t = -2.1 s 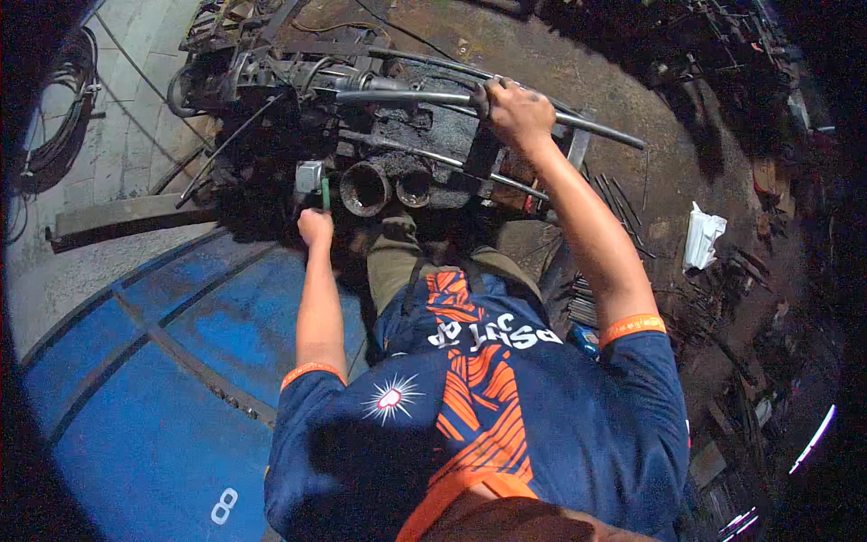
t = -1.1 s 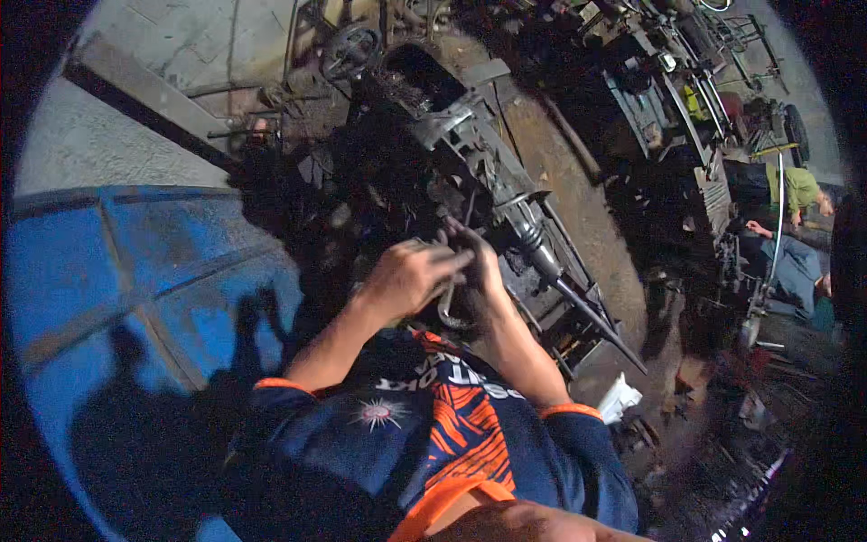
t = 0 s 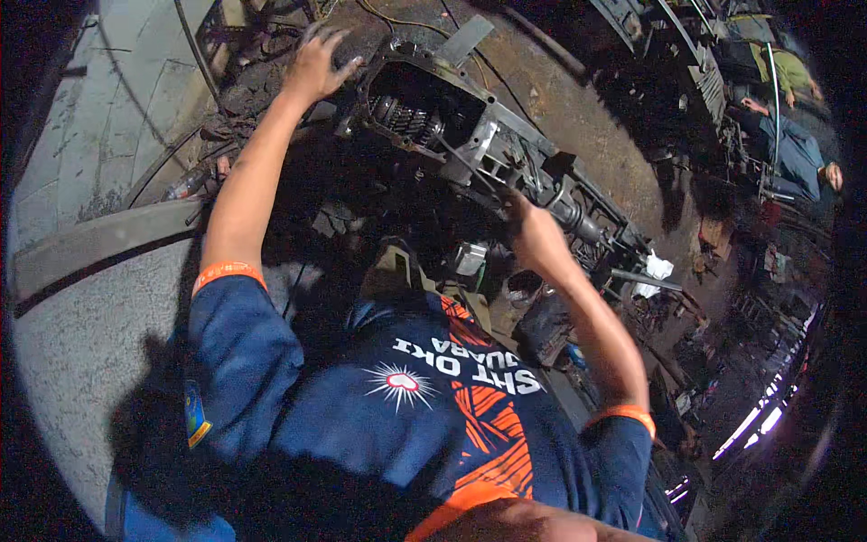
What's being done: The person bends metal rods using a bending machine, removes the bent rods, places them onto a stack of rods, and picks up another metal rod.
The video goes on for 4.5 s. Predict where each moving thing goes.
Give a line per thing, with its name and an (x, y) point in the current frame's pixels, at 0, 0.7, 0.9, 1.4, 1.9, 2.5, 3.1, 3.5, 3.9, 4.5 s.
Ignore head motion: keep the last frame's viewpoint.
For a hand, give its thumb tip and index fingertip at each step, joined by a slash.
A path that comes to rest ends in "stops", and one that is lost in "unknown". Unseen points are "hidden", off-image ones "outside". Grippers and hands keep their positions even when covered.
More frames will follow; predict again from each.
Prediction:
slim metal lever bar: (499, 194) (517, 173) (518, 182) (519, 172) (515, 168) (523, 175) (559, 214) (560, 294) (562, 286) (518, 294)
dark metal handwheel: (325, 65) (334, 78) (328, 90) (318, 86) (313, 90) (302, 101) (316, 93) (335, 106) stops
left hand: (357, 57)/(349, 27) (356, 71)/(348, 48) (352, 81)/(345, 60) (341, 72)/(334, 50) (331, 64)/(312, 48) (296, 76)/(287, 77) (302, 80)/(286, 75) (342, 206)/(332, 201) (450, 277)/(445, 270) (478, 278)/(476, 277)
right hand: (512, 223)/(509, 196) (530, 196)/(530, 197) (535, 201)/(528, 189) (524, 189)/(526, 189) (530, 190)/(530, 194) (528, 195)/(522, 183) (561, 243)/(555, 203) (552, 311)/(556, 287) (548, 282)/(545, 265) (512, 251)/(511, 247)

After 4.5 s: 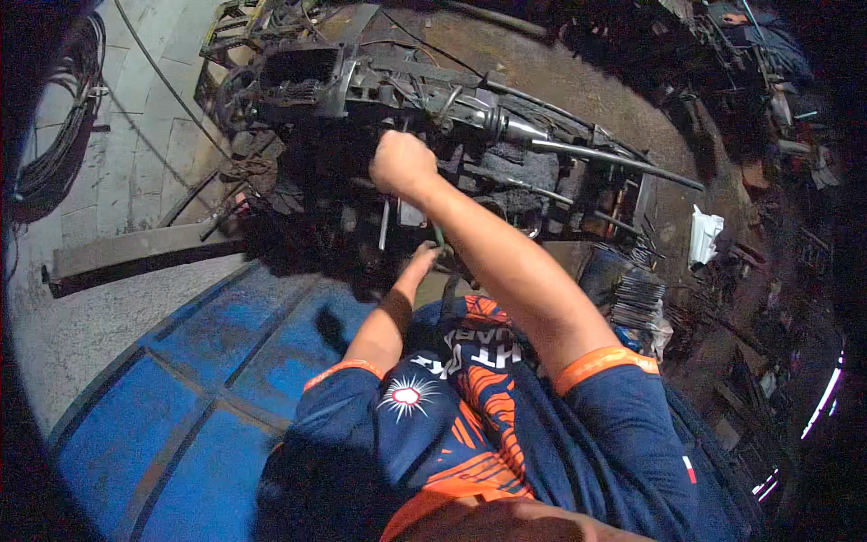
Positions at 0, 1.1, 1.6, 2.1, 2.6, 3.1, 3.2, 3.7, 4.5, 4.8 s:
slim metal lever bar: (389, 196) (363, 173) stops
left hand: (443, 242)/(445, 243) (446, 223)/(430, 217) (443, 222)/(429, 213) (446, 221)/(427, 212) (442, 223)/(424, 213) (449, 220)/(441, 217) (449, 220)/(442, 219) (443, 218)/(441, 221) (437, 222)/(428, 221) (434, 219)/(420, 218)
right hand: (380, 157)/(389, 158) (612, 145)/(613, 139) (612, 142)/(612, 142) (612, 141)/(612, 141) (613, 140)/(613, 142) (613, 146)/(612, 141) (614, 147)/(612, 142) (612, 145)/(613, 141) (619, 145)/(621, 145) (612, 145)/(612, 145)

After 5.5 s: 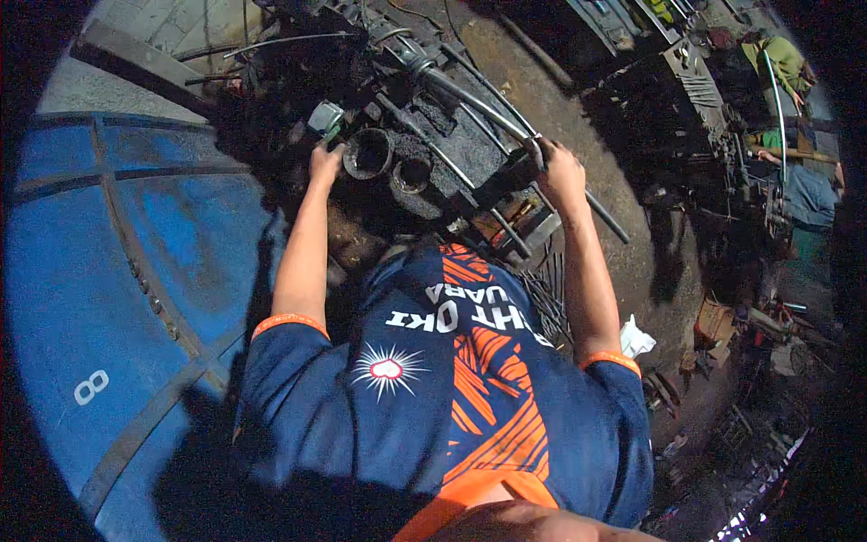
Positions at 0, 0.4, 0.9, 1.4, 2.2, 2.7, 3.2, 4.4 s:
long steel pipe: (534, 144) (531, 145) (532, 147) (529, 145) (534, 150) (534, 151) (537, 154) (552, 179)
left hand: (343, 143)/(337, 138) (346, 143)/(340, 138) (350, 142)/(343, 139) (345, 145)/(337, 142) (348, 144)/(339, 140) (351, 143)/(345, 142) (341, 141)/(332, 135) (454, 110)/(448, 92)
right hand: (537, 152)/(539, 142) (540, 160)/(537, 143) (540, 162)/(538, 147) (539, 159)/(537, 146) (543, 164)/(540, 142) (543, 162)/(539, 144) (548, 167)/(548, 153) (632, 235)/(644, 244)

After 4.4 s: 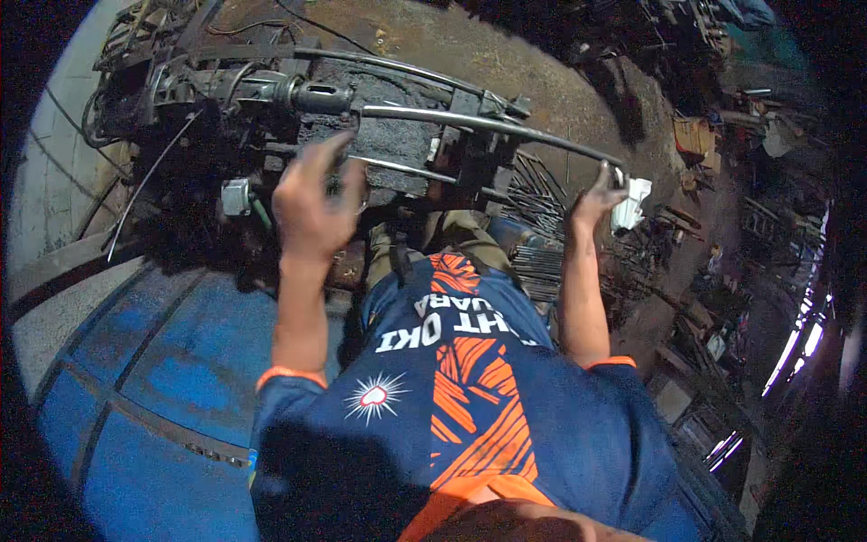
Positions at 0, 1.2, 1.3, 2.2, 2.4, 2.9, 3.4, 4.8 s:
long steel pipe: (494, 126) (414, 149) (410, 136) (390, 152) (442, 164) (470, 150) (466, 169) (411, 121)
thin dark metal rod: hidden (438, 153) (438, 153) (487, 150) (528, 151) (623, 202) (549, 247) (464, 193)
left hand: (362, 160)/(343, 136) (430, 168)/(427, 131) (390, 152)/(386, 119) (490, 104)/(477, 87) (479, 130)/(464, 103) (558, 178)/(557, 160) (492, 199)/(480, 186) (370, 166)/(364, 157)
right hand: (600, 158)/(616, 160) (442, 179)/(439, 172) (433, 169)/(428, 162) (518, 149)/(511, 147) (571, 151)/(566, 149) (620, 150)/(616, 141) (513, 210)/(514, 190) (506, 218)/(498, 199)

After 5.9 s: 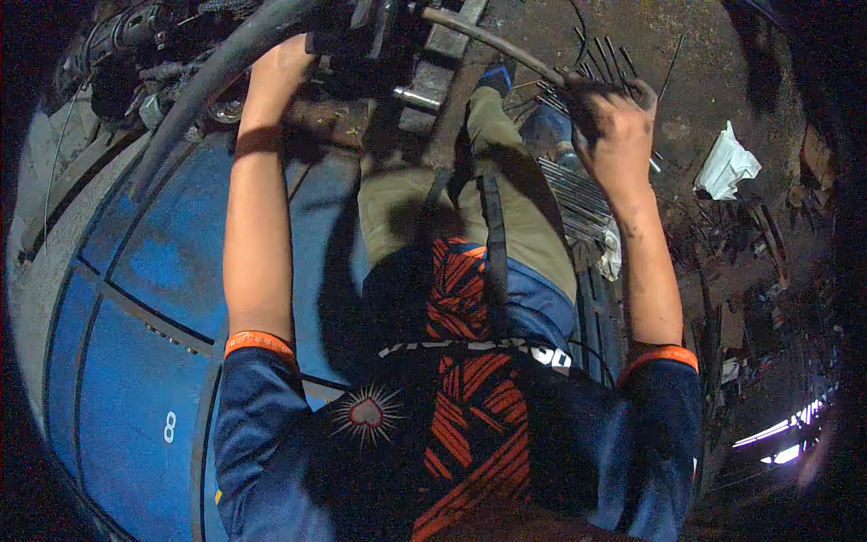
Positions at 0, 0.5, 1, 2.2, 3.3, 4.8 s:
long steel pipe: (271, 20) (272, 21) (281, 17) (272, 69) (339, 32) outside
thin dark metal rod: (515, 51) (508, 47) (451, 0) outside (95, 130) (95, 130)
left hand: (295, 61)/(305, 50) (299, 62)/(311, 52) (275, 32)/(275, 13) outside (228, 164)/(209, 128) outside
right hand: (577, 126)/(581, 94) (578, 112)/(582, 94) (509, 26)/(477, 2) unknown

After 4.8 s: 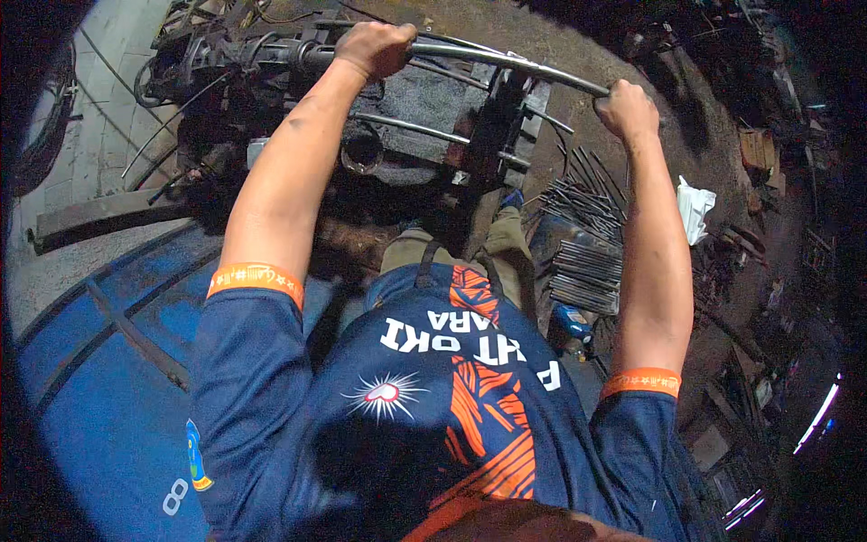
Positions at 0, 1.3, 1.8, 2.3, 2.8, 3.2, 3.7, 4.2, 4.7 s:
slim metal lever bar: (165, 122) (190, 132) (209, 83) (187, 85) (181, 81) (190, 85) (195, 57) (151, 44) (194, 57)
dark metal handwheel: (153, 79) (153, 79) (151, 81) (176, 67) stops
left hand: (401, 39)/(405, 35) (149, 137)/(151, 131) (134, 86)/(128, 82) (164, 55)/(154, 50) (166, 58)/(161, 45) (160, 58)/(154, 49) stops
right hand: (607, 101)/(616, 97) (185, 107)/(188, 116) (195, 78)/(201, 69) (178, 85)/(188, 67) (171, 74)/(182, 63) (178, 80)/(191, 65) (199, 62)/(202, 49) (147, 36)/(153, 37) (198, 59)/(203, 53)

